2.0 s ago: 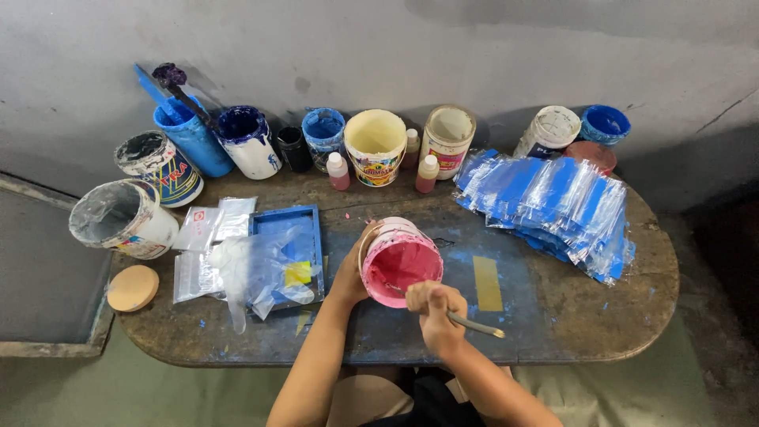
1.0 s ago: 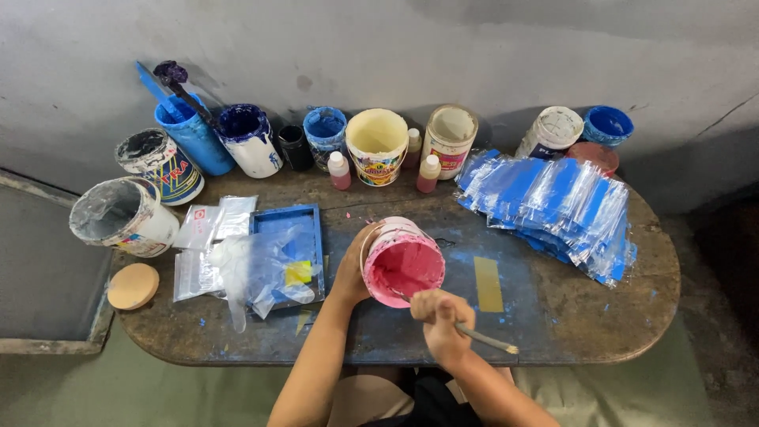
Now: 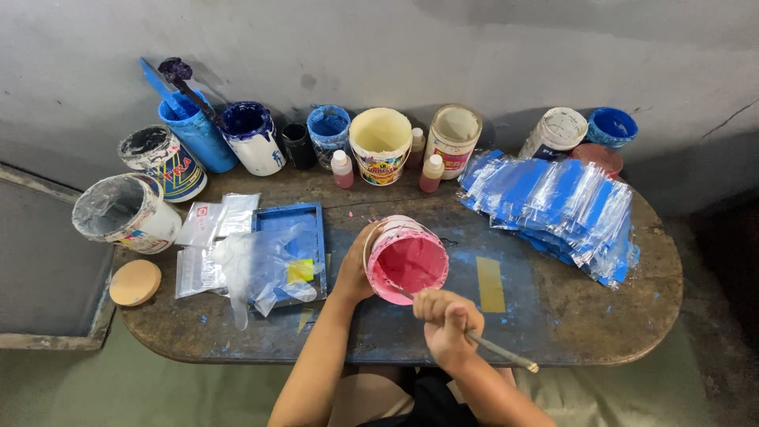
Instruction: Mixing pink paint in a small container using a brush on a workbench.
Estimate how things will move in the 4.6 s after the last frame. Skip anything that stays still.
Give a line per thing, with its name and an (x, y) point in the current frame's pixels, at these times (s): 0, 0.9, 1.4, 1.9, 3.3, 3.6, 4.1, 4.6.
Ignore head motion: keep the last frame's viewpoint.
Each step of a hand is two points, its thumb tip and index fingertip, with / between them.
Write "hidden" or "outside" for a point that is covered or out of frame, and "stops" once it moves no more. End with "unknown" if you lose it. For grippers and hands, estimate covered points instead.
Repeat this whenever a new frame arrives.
long wooden paintbrush: (460, 329) (468, 304) (469, 306) (469, 316) (467, 285) (457, 282) (472, 271) (471, 277)
right hand: (464, 306)/(441, 329) (466, 282)/(450, 306) (468, 287)/(454, 309) (468, 297)/(456, 319) (465, 271)/(457, 290) (460, 269)/(439, 286) (479, 260)/(457, 276) (477, 262)/(459, 281)

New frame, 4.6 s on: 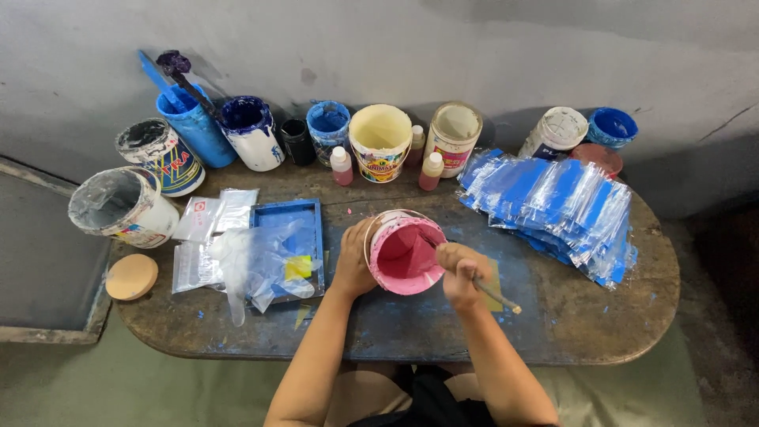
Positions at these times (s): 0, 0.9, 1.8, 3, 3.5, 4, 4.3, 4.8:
long wooden paintbrush: (467, 275) (456, 277) (471, 281) (467, 286) (460, 294) (480, 295) (467, 277) (465, 293)
right hand: (473, 260)/(455, 280) (436, 267)/(432, 268) (457, 274)/(450, 275) (450, 277)/(446, 277) (435, 278)/(426, 276) (459, 284)/(450, 289) (443, 268)/(437, 265) (448, 288)/(442, 277)

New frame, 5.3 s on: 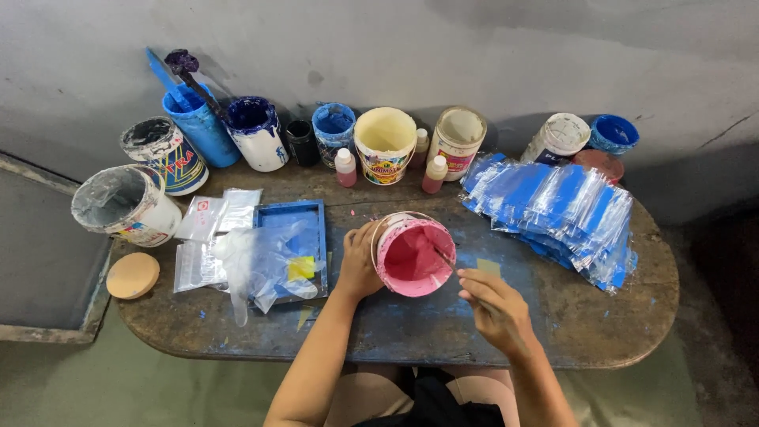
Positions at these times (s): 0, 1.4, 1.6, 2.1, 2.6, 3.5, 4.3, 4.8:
long wooden paintbrush: (480, 299) (497, 309) (490, 307) (483, 302) (487, 317) (458, 304) (454, 302) (448, 314)
right hand: (462, 293)/(460, 285) (482, 296)/(476, 287) (475, 297)/(470, 298) (468, 296)/(463, 291) (470, 306)/(467, 299) (435, 295)/(433, 297) (443, 295)/(433, 291) (436, 311)/(426, 309)

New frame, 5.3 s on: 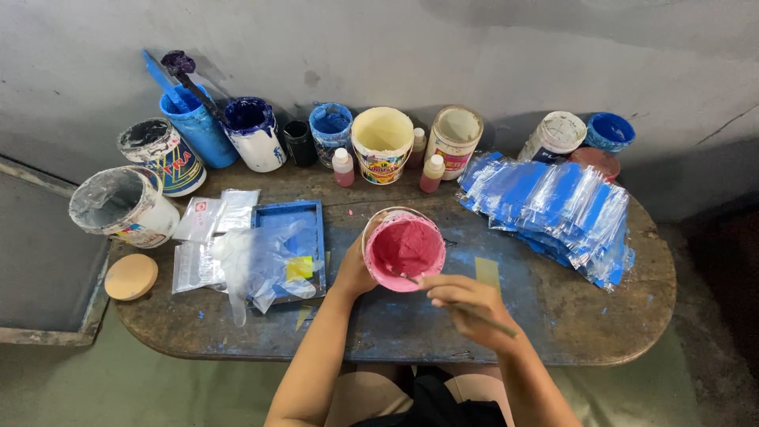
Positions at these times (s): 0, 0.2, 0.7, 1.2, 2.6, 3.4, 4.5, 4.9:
long wooden paintbrush: (457, 305) (453, 297) (468, 283) (470, 285) (439, 283) (460, 293) (454, 292) (444, 304)
right hand: (438, 299)/(427, 297) (428, 287)/(422, 289) (451, 273)/(443, 276) (451, 274)/(443, 278) (420, 269)/(412, 272) (438, 279)/(432, 280) (438, 279)/(429, 277) (428, 295)/(419, 295)

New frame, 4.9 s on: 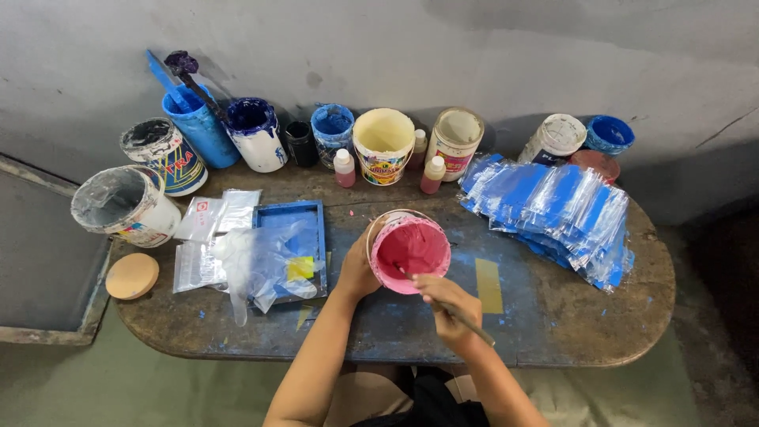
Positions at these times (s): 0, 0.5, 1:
long wooden paintbrush: (445, 305) (456, 299) (453, 292)

